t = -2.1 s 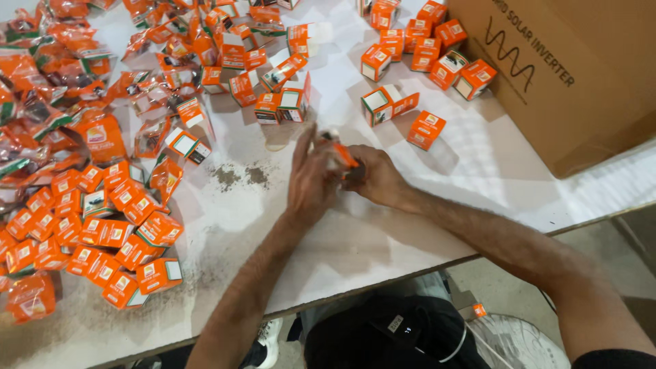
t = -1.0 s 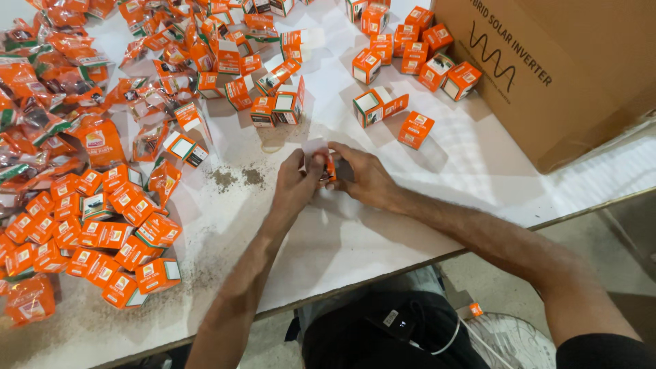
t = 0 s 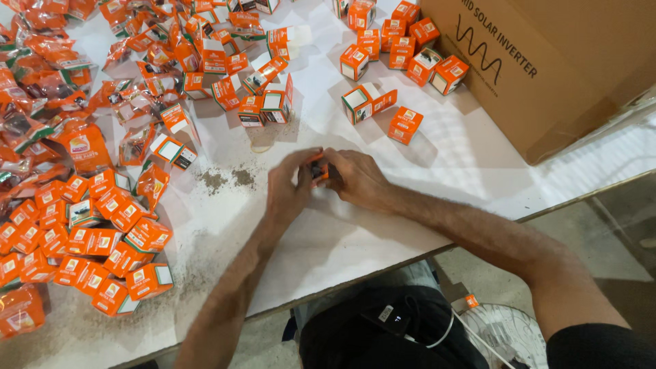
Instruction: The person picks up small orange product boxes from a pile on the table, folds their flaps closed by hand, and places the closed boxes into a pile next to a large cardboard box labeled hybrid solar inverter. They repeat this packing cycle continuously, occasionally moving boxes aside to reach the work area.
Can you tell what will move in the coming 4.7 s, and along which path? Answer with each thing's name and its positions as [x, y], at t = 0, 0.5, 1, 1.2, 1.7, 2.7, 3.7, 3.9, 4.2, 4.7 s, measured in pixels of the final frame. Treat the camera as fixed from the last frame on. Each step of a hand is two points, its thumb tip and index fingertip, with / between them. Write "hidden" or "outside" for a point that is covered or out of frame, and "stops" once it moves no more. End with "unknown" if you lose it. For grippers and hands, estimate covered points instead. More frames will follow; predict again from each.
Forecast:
small orange carton: [319, 169] [320, 168] [357, 146] [416, 80] stops
small orange carton: [362, 103] [362, 103] [362, 103] [360, 94] [332, 158] [326, 160] [322, 162] [317, 165] [315, 165] [322, 157]
small orange carton: [405, 124] [405, 124] [405, 124] [435, 113] stops
orange plastic parts packet: [151, 184] [151, 184] [151, 184] [151, 184] [151, 184] [291, 154] [307, 158] hidden hidden hidden
left hand: [305, 163]/[314, 147] [316, 176]/[314, 171] [317, 159]/[309, 135] [364, 115]/[338, 78] [300, 174]/[299, 123] [300, 168]/[289, 157] [310, 150]/[309, 150] [308, 154]/[310, 146] [306, 156]/[306, 149] [315, 170]/[310, 154]
right hand: [323, 186]/[325, 162] [324, 185]/[329, 152] [360, 160]/[359, 127] [379, 132]/[384, 103] [343, 159]/[339, 137] [321, 180]/[315, 153] [319, 178]/[320, 139] [322, 178]/[313, 150] [323, 179]/[314, 152] [322, 174]/[329, 144]

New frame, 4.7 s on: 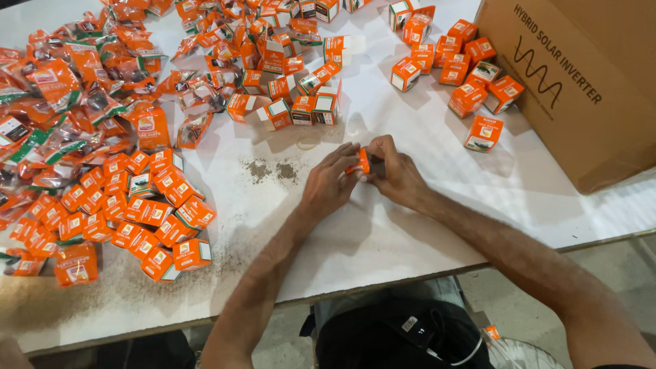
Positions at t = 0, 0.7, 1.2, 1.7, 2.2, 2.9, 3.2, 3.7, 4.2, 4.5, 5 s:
small orange carton: [363, 162] [362, 163] [437, 82] stops
small orange carton: [276, 114] [276, 114] [279, 111] [350, 151] [354, 165] [360, 161] [355, 163] [353, 169] [358, 167] stops
orange plastic parts packet: [194, 130] [194, 130] [194, 130] [245, 143] [307, 160] [352, 149] [349, 155] hidden hidden hidden hidden
left hand: [357, 172]/[355, 157] [351, 180]/[358, 168] [291, 121]/[274, 94] [236, 127]/[208, 96] [308, 166]/[300, 149] [357, 156]/[350, 145] [354, 153]/[355, 147] [346, 151]/[346, 153] [358, 177]/[363, 154] [356, 169]/[354, 159] [348, 181]/[356, 170]
right hand: [363, 178]/[374, 149] [362, 178]/[363, 158] [365, 165]/[369, 128] [350, 166]/[353, 138] [354, 179]/[358, 153] [354, 180]/[358, 153] [358, 180]/[364, 145] [361, 180]/[359, 159] [365, 180]/[371, 148] [365, 178]/[364, 156] [360, 184]/[358, 145]

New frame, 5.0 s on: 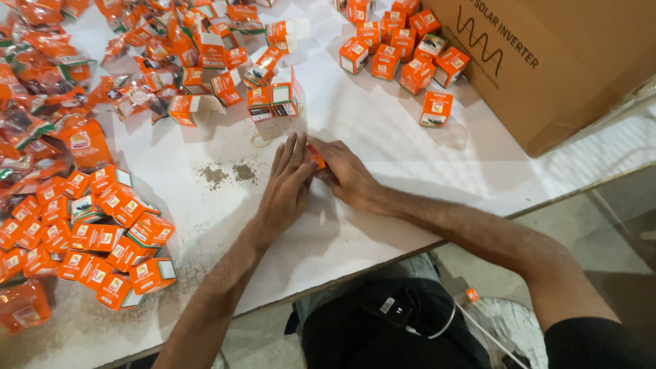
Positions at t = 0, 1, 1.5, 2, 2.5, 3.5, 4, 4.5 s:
small orange carton: [316, 158] [368, 75] stops
small orange carton: [284, 97] [332, 119] [312, 140] [327, 158] [321, 156] [319, 157] [320, 154] [355, 94]
orange plastic parts packet: [161, 104] [161, 104] [178, 119] [309, 139] [316, 150] hidden hidden hidden
left hand: [305, 176]/[312, 164] [244, 110]/[241, 78] [186, 129]/[175, 108] [309, 154]/[304, 136] [310, 147]/[311, 138] [304, 151]/[309, 137] [313, 164]/[312, 155] [283, 115]/[258, 92]
right hand: [318, 177]/[310, 138] [325, 139]/[332, 103] [313, 155]/[315, 121] [317, 173]/[314, 144] [317, 175]/[311, 140] [320, 170]/[316, 145] [317, 171]/[323, 142] [338, 135]/[341, 100]

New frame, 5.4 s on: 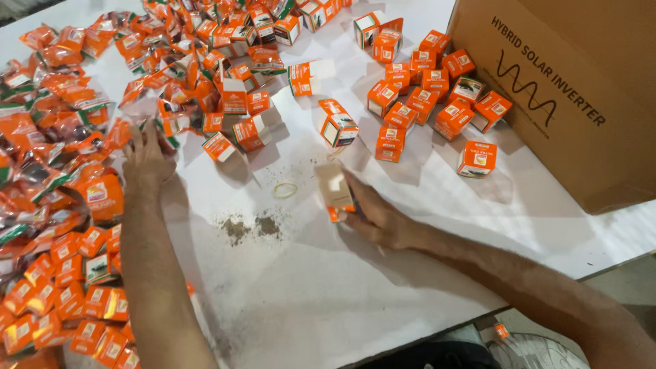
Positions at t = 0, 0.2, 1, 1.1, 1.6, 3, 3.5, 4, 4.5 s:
small orange carton: [337, 195] [333, 207] [356, 221] [356, 220] [345, 218] [344, 213] [342, 202] [370, 113] [370, 113]
small orange carton: [301, 79] [301, 79] [301, 79] [301, 79] [301, 79] [301, 79] [301, 79] [306, 82] [352, 138]
orange plastic parts packet: [156, 138] [177, 150] [355, 233] [356, 227] hidden hidden hidden hidden hidden
left hand: [174, 155]/[152, 120] [188, 154]/[175, 143] [348, 233]/[343, 214] [347, 228]/[343, 216] [340, 216]/[336, 207] [346, 239]/[345, 225] [332, 241]/[333, 224] [307, 109]/[304, 68] [337, 141]/[330, 120]
right hand: [343, 221]/[344, 174] [341, 226]/[337, 189] [352, 250]/[346, 212] [352, 250]/[347, 213] [350, 249]/[345, 217] [353, 248]/[346, 195] [355, 226]/[349, 190] [368, 160]/[374, 117] [349, 167]/[366, 120]

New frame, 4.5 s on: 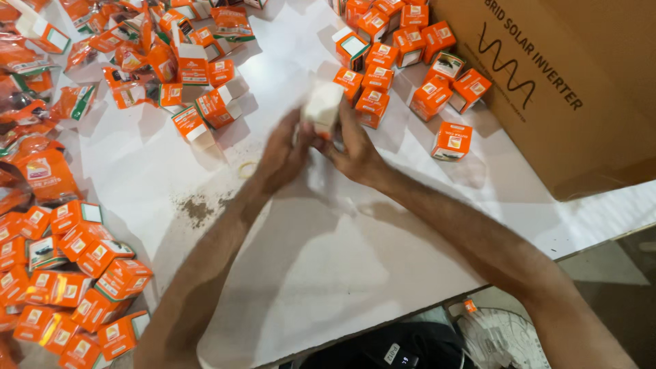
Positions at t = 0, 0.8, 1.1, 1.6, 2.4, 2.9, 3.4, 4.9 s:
small orange carton: [324, 113] [298, 118] [291, 96] [300, 131] [318, 215] [311, 218] [293, 220] [440, 73]
orange plastic parts packet: hidden hidden [176, 10] [191, 99] [297, 206] [299, 197] hidden hidden
left hand: [303, 114]/[296, 91] [177, 0]/outside [195, 7]/outside [216, 106]/[197, 90] [293, 216]/[293, 198] [293, 192]/[280, 179] [277, 197]/[284, 192] [298, 192]/[294, 171]
right hand: [315, 143]/[334, 92] [301, 145]/[306, 105] [296, 132]/[301, 96] [298, 154]/[308, 113] [305, 221]/[301, 185] [304, 227]/[297, 183] [314, 219]/[296, 192] [344, 141]/[343, 97]

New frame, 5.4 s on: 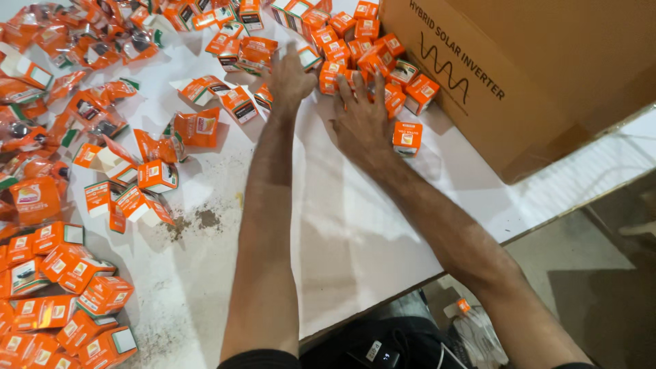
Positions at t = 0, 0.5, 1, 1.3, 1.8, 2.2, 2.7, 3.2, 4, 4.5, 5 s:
small orange carton: [306, 58] [306, 136] [281, 176] [287, 187] [284, 191] [269, 198] [270, 197] [272, 189] [326, 72] stops
small orange carton: [239, 105] [239, 105] [239, 105] [239, 105] [239, 105] [239, 105] [239, 105] [239, 105] [236, 107] [284, 149] [280, 172]
orange plastic parts packet: [198, 127] [198, 127] [223, 144] [268, 194] [273, 189] hidden hidden hidden hidden hidden hidden
orange plastic parts packet: [159, 147] [159, 147] [159, 147] [159, 147] [159, 147] [159, 147] [159, 147] [159, 147] [159, 147] [159, 147] [206, 136]
left hand: [318, 68]/[289, 34] [261, 160]/[266, 117] [225, 152]/[215, 137] [264, 205]/[253, 184] [260, 187]/[243, 179] [255, 185]/[255, 189] [260, 184]/[259, 183] [264, 202]/[260, 193] [247, 127]/[218, 95] [202, 156]/[177, 124] [219, 153]/[212, 144]
right hand: [330, 123]/[338, 88] [297, 159]/[304, 115] [283, 201]/[279, 171] [277, 211]/[274, 184] [275, 215]/[271, 186] [278, 211]/[263, 186] [279, 211]/[265, 191] [273, 211]/[276, 181] [290, 157]/[294, 121] [276, 170]/[282, 132] [278, 196]/[277, 164]

